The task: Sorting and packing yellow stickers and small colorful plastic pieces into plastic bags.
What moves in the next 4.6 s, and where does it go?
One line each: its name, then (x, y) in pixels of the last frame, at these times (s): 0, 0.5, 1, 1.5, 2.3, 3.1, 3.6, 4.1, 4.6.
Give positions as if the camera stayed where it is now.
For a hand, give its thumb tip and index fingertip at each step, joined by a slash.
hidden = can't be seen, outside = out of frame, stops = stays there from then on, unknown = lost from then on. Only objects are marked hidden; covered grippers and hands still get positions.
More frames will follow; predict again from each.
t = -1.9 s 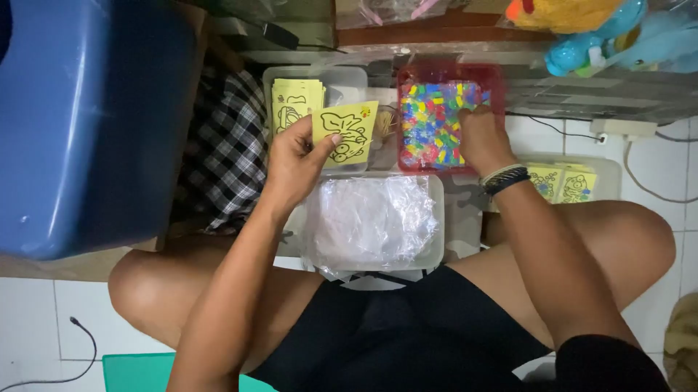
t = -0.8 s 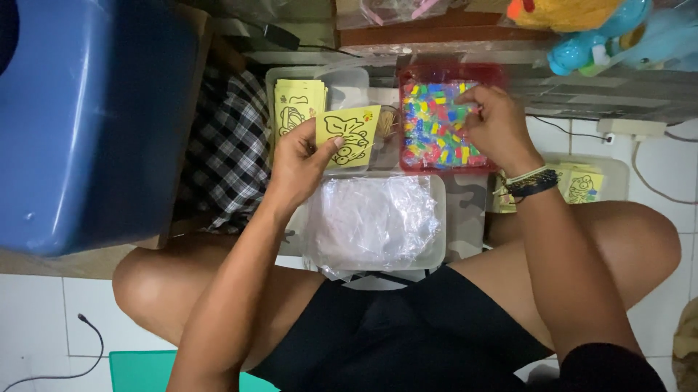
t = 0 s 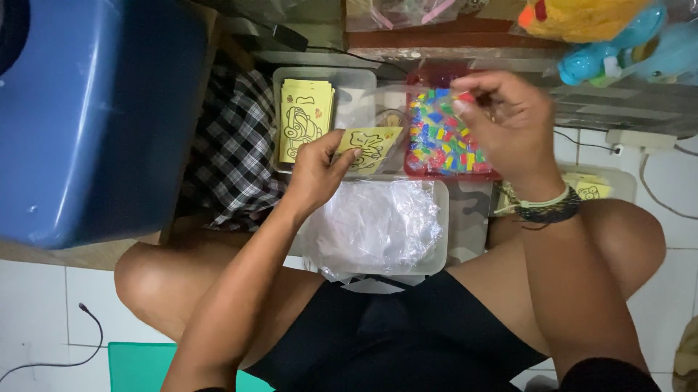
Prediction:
yellow fish sticker in clear bag: (369, 149) (374, 157) (373, 153) (373, 155) (372, 163) (363, 154) (366, 157) (369, 147) (385, 131)
strip of colorful plastic pieces: (449, 97) (403, 136) (382, 160) (383, 163) (381, 174) (372, 161) (376, 163) (383, 158) (405, 140)
left hand: (354, 154)/(355, 147) (359, 163)/(363, 155) (364, 161)/(367, 151) (366, 163)/(365, 148) (365, 157)/(360, 120) (351, 147)/(352, 125) (351, 144)/(351, 142) (347, 146)/(346, 139) (358, 162)/(357, 142)
right hand: (456, 109)/(460, 86) (407, 134)/(401, 125) (413, 118)/(426, 57) (394, 140)/(389, 125) (407, 115)/(398, 139) (395, 139)/(391, 118) (394, 140)/(395, 134) (399, 135)/(402, 127) (419, 110)/(423, 103)

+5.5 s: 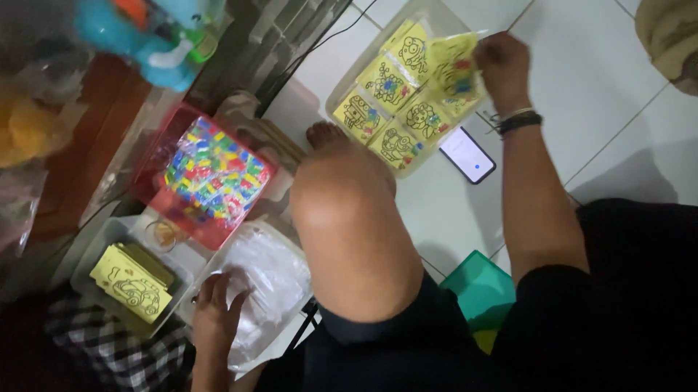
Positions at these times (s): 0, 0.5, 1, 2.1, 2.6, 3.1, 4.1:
yellow fish sticker in clear bag: (453, 65) (418, 90) (397, 61) hidden hidden hidden hidden
strip of colorful plastic pieces: (462, 76) (426, 101) hidden hidden hidden hidden hidden
clear plastic bag: hidden hidden (254, 275) (154, 319) (136, 346) (120, 319) (124, 330)
left hand: (246, 294)/(230, 273) (243, 295)/(241, 277) (257, 291)/(258, 280) (147, 339)/(155, 339) (98, 349)/(125, 327) (130, 341)/(109, 310) (158, 339)/(90, 340)
right hand: (480, 56)/(478, 50) (428, 78)/(420, 74) (417, 74)/(418, 67) (168, 295)/(147, 292) (135, 339)/(132, 340) (114, 315)/(138, 322) (122, 316)/(133, 311)

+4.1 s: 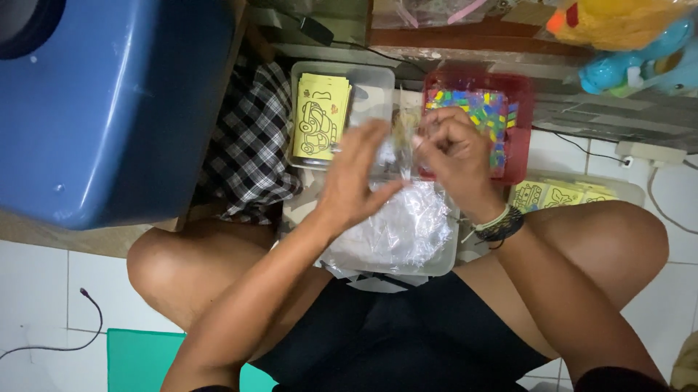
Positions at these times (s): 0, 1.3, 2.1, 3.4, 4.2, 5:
clear plastic bag: (401, 147) (393, 156) (280, 76) (416, 173) (398, 157) (378, 136)
yellow car sticker: (321, 117) (321, 117) (321, 117) (449, 101) (390, 172) (372, 150)
left hand: (409, 179)/(392, 125) (383, 166)/(387, 148) (275, 87)/(281, 76) (400, 163)/(406, 151) (396, 156)/(399, 146) (375, 143)/(373, 138)
right hand: (413, 139)/(426, 147) (403, 153)/(405, 138) (317, 121)/(323, 111) (488, 97)/(494, 72) (415, 165)/(413, 148) (470, 136)/(471, 127)

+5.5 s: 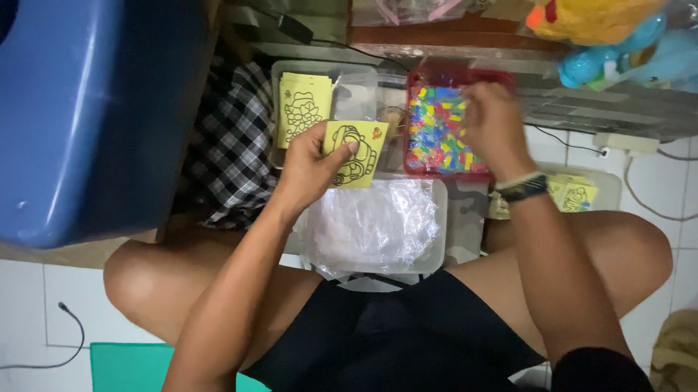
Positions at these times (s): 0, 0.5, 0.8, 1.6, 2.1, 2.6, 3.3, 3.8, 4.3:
clear plastic bag: (354, 139) (375, 152) (380, 157) (382, 166) (340, 116) (346, 117) (351, 121) (362, 141) (380, 160)
yellow car sticker: (353, 154) (371, 161) (376, 165) (379, 173) (337, 129) (343, 135) (347, 139) (358, 151) (376, 170)
strip of colorful plastic pieces: (458, 109) (426, 115) (407, 143) (400, 166) (340, 106) (347, 113) (351, 118) (362, 135) (382, 159)
wooden toothpick: hidden hidden hidden hidden hidden hidden hidden (434, 99) (392, 139)
left hand: (355, 149)/(350, 142) (365, 163)/(367, 154) (363, 170)/(370, 157) (373, 179)/(379, 166) (336, 125)/(336, 124) (345, 129)/(340, 127) (350, 134)/(346, 133) (355, 149)/(355, 144) (376, 170)/(378, 161)
right hand: (468, 111)/(462, 97) (435, 111)/(426, 108) (411, 135)/(411, 148) (395, 157)/(401, 150) (441, 114)/(429, 107) (401, 136)/(403, 129) (400, 120)/(401, 123) (455, 98)/(456, 92) (402, 128)/(403, 128)

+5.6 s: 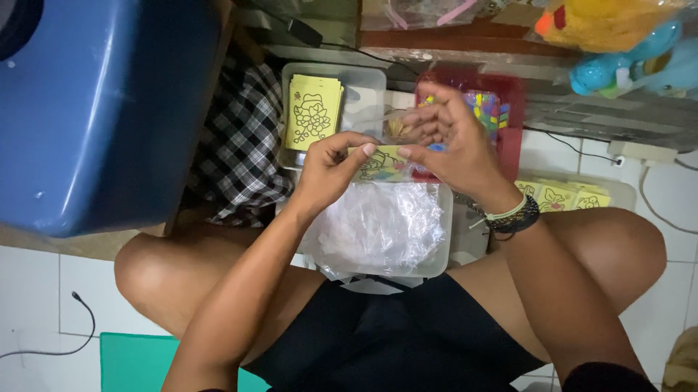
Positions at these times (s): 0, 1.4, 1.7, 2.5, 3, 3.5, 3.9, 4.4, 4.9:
clear plastic bag: (381, 155) (376, 155) (376, 157) (379, 149) (393, 142) (672, 167) (570, 253) (516, 255) hidden
yellow car sticker: (378, 163) (376, 156) (375, 157) (378, 150) (392, 143) (670, 165) (570, 253) (516, 255) hidden
strip of colorful plastic pieces: (386, 171) (384, 167) (385, 168) (392, 163) (414, 156) (687, 186) (563, 264) hidden hidden
clear plastic bag: hidden hidden hidden hidden hidden hidden hidden (359, 209) (389, 218)
left hand: (374, 150)/(379, 143) (361, 146)/(365, 122) (359, 146)/(361, 135) (358, 143)/(358, 138) (368, 149)/(363, 144) (365, 216)/(373, 200) (353, 219)/(367, 194) (352, 218)/(364, 198) (381, 218)/(385, 213)
right hand: (399, 153)/(422, 87) (413, 138)/(407, 123) (407, 137)/(407, 131) (405, 140)/(407, 126) (420, 127)/(423, 119) outside (583, 264)/(584, 259) (531, 259)/(529, 257) (651, 220)/(653, 211)

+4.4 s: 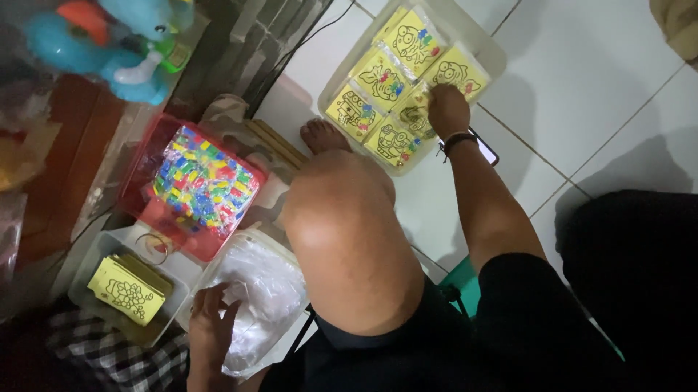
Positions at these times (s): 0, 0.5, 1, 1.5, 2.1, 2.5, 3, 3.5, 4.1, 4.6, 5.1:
clear plastic bag: (236, 294) (217, 315) (113, 364) (109, 355) (101, 357) (89, 357) (89, 367) (126, 354) (56, 390) outside (44, 370)
wooden toothpick: hidden hidden hidden hidden hidden (102, 373) (121, 362) (122, 352) outside outside outside
left hand: (238, 307)/(229, 284) (210, 327)/(211, 316) (136, 358)/(128, 345) (104, 375)/(86, 364) (98, 380)/(66, 362) (106, 367)/(106, 351) (136, 360)/(127, 351) (132, 359)/(128, 347) outside outside outside
right hand: (434, 98)/(434, 96) outside (97, 391)/(80, 365) (115, 335)/(114, 328) (111, 350)/(114, 340) (93, 359)/(63, 333) (96, 391)/outside (125, 351)/(116, 354) (132, 287)/(110, 292) (135, 265)/(127, 263) (82, 307)/(77, 313)

